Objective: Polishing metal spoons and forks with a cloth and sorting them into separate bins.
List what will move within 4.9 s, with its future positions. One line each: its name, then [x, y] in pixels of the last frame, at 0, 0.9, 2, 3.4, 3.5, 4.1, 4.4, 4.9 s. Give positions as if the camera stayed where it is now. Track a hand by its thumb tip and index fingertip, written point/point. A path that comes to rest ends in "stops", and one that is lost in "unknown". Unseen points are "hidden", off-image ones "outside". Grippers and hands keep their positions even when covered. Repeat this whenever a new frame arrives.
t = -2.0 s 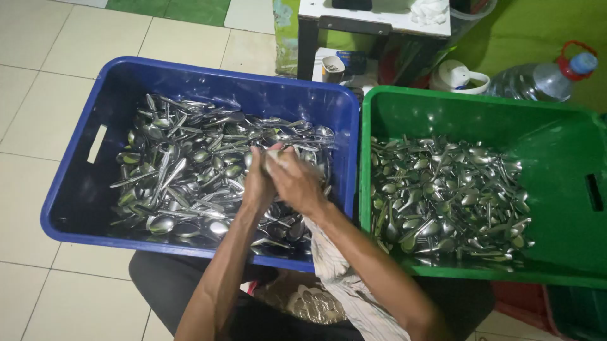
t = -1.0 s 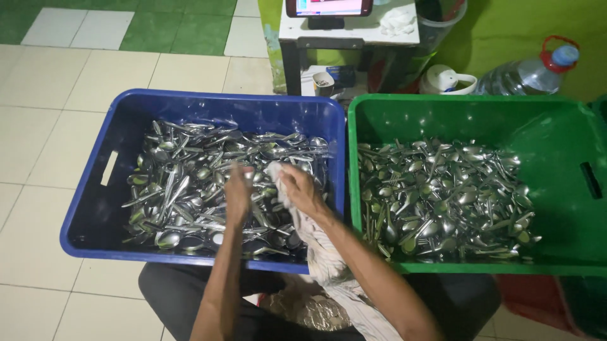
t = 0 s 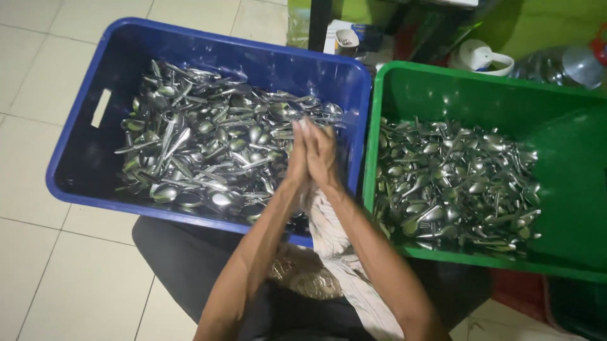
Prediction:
white striped cloth: [332, 237] [331, 221] [334, 230] [334, 225] [334, 225] [333, 229] [331, 225] [329, 223]
metal spoon: hidden [162, 103] [287, 140] [273, 131] [279, 122] [293, 144] [299, 140] [291, 131]
left hand: [299, 115]/[305, 120] [174, 101]/[141, 103] [280, 149]/[281, 154] [273, 133]/[284, 144] [276, 137]/[282, 143] [289, 152]/[290, 157] [291, 159]/[296, 153] [297, 98]/[313, 117]
right hand: [303, 132]/[302, 121] [316, 120]/[311, 121] [302, 123]/[299, 115] [330, 117]/[328, 100] [326, 116]/[322, 101] [304, 119]/[302, 118] [306, 123]/[308, 122] [300, 127]/[300, 130]

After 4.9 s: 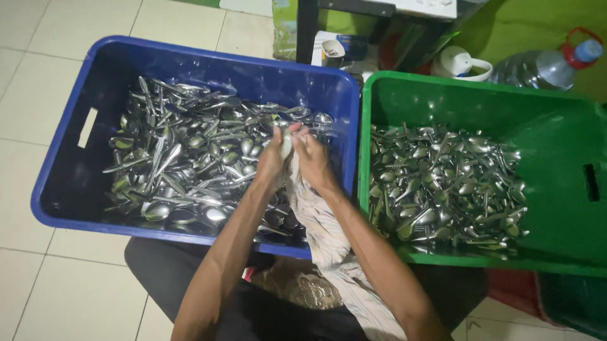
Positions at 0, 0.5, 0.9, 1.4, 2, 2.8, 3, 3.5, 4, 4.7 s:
white striped cloth: [327, 237] [334, 255] [327, 242] [327, 245] [327, 241] [330, 253] [328, 255] [323, 240] [333, 256] [329, 238]
metal spoon: [285, 147] [278, 143] [267, 147] [269, 143] [269, 132] [282, 144] [283, 145] [272, 144] [272, 140] [271, 146]
left hand: [290, 115]/[307, 131] [266, 126]/[283, 123] [242, 122]/[268, 120] [260, 123]/[273, 124] [266, 128]/[267, 124] [271, 130]/[295, 125] [264, 129]/[285, 122] [259, 127]/[275, 130] [254, 122]/[287, 124] [257, 125]/[257, 136]
right hand: [295, 143]/[295, 145] [282, 167]/[281, 169] [302, 151]/[297, 147] [282, 174]/[279, 179] [315, 149]/[304, 139] [282, 152]/[279, 133] [293, 152]/[287, 133] [278, 164]/[279, 157] [278, 158]/[265, 141] [313, 134]/[319, 132]

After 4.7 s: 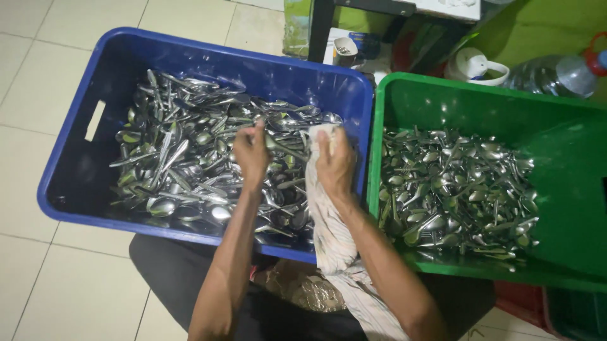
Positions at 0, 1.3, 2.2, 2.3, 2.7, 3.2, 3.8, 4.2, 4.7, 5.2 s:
white striped cloth: [334, 242] [332, 250] [332, 246] [329, 246] [341, 267] [339, 267] [329, 251] [334, 258] [326, 249] [327, 241]
metal spoon: [277, 145] [261, 125] [297, 159] [295, 161] [281, 148] [274, 145] [271, 144] [277, 146] [248, 147] [294, 156]
left hand: [264, 123]/[263, 134] [263, 123]/[281, 139] [299, 138]/[306, 139] [295, 145]/[299, 139] [260, 130]/[293, 124] [262, 126]/[275, 117] [262, 130]/[266, 121] [258, 132]/[263, 146] [224, 132]/[229, 148] [307, 147]/[306, 139]
right hand: [321, 135]/[327, 132] [310, 143]/[307, 141] [296, 138]/[303, 145] [295, 144]/[303, 150] [283, 165]/[281, 158] [283, 179]/[282, 180] [286, 165]/[285, 181] [306, 143]/[301, 131] [292, 169]/[291, 152] [306, 150]/[306, 150]

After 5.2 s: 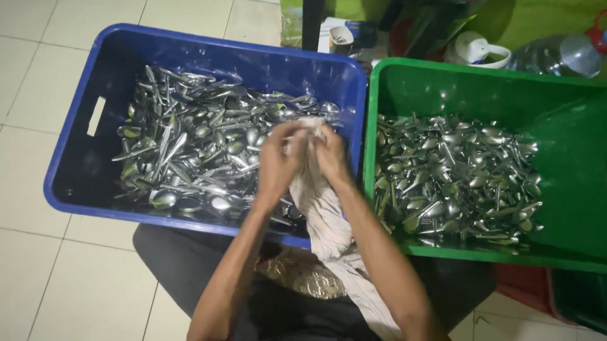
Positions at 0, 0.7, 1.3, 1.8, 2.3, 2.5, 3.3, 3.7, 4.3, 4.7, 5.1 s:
white striped cloth: [329, 227] [329, 214] [328, 211] [327, 219] [328, 218] [335, 232] [334, 222] [328, 226] [328, 229] [331, 227] [334, 231]
metal spoon: [292, 142] [274, 134] hidden hidden hidden hidden hidden hidden hidden hidden hidden
metal spoon: hidden hidden hidden hidden [194, 114] [258, 109] [264, 157] [265, 149] [256, 142] [305, 84] [273, 104]
left hand: [304, 133]/[304, 125] [275, 134]/[271, 138] [204, 122]/[203, 118] [198, 125]/[195, 121] [208, 119]/[206, 124] [242, 128]/[245, 139] [242, 155]/[238, 166] [263, 145]/[260, 154] [244, 134]/[241, 140] [317, 162]/[312, 165] [288, 121]/[296, 121]
right hand: [307, 137]/[306, 137] [309, 123]/[316, 117] [305, 121]/[310, 120] [306, 137]/[310, 129] [314, 131]/[309, 135] [316, 115]/[309, 104] [319, 118]/[315, 114] [280, 147]/[280, 140] [282, 166]/[280, 166] [312, 117]/[308, 120] [296, 134]/[294, 138]

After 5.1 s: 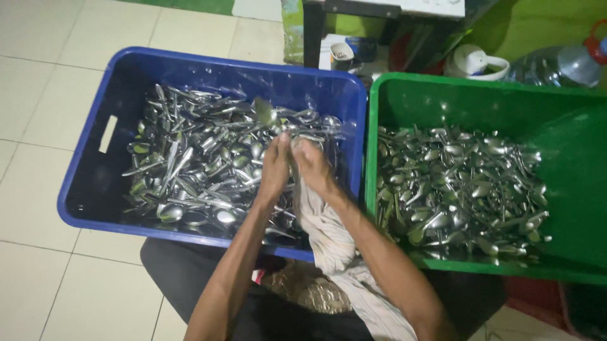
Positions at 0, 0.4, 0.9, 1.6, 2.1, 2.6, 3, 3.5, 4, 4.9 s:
white striped cloth: [331, 244] [328, 242] [334, 247] [330, 239] [334, 236] [329, 235] [337, 257] [331, 245] [330, 244] [337, 248]
metal spoon: [270, 121] [261, 123] [286, 150] [292, 156] [300, 153] [278, 150] [281, 145] [272, 148] [264, 130] [289, 142]
left hand: [284, 138]/[292, 138] [256, 135]/[268, 140] [284, 157]/[293, 171] [286, 160]/[296, 168] [298, 169]/[301, 151] [267, 130]/[285, 124] [266, 128]/[282, 123] [258, 128]/[272, 129] [275, 142]/[290, 136] [289, 158]/[297, 166]
right hand: [293, 150]/[291, 154] [308, 144]/[303, 136] [290, 141]/[293, 138] [300, 131]/[296, 122] [308, 138]/[310, 126] [300, 148]/[299, 144] [277, 164]/[279, 164] [286, 172]/[280, 169] [291, 164]/[288, 169] [289, 143]/[285, 136]

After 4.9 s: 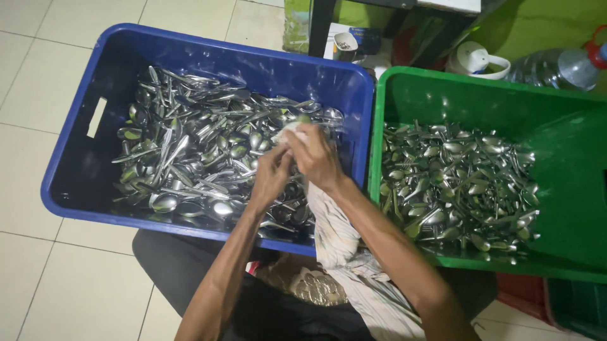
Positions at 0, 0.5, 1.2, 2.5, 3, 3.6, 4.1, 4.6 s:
white striped cloth: [337, 246] [332, 242] [338, 265] [328, 247] [335, 245] [332, 236] [332, 242] [332, 251]
metal spoon: [292, 137] [299, 137] [271, 149] [268, 136] [285, 140] [300, 139] [290, 140] [242, 149]
left hand: [291, 153]/[299, 162] [293, 155]/[299, 148] [257, 133]/[279, 133] [280, 148]/[282, 155] [281, 147]/[295, 156] [291, 156]/[302, 154] [286, 133]/[286, 122] [214, 128]/[231, 124]
right hand: [290, 138]/[286, 130] [307, 133]/[307, 134] [272, 167]/[271, 166] [286, 165]/[288, 155] [292, 143]/[289, 138] [312, 121]/[311, 116] [288, 152]/[298, 155] [271, 174]/[271, 168]

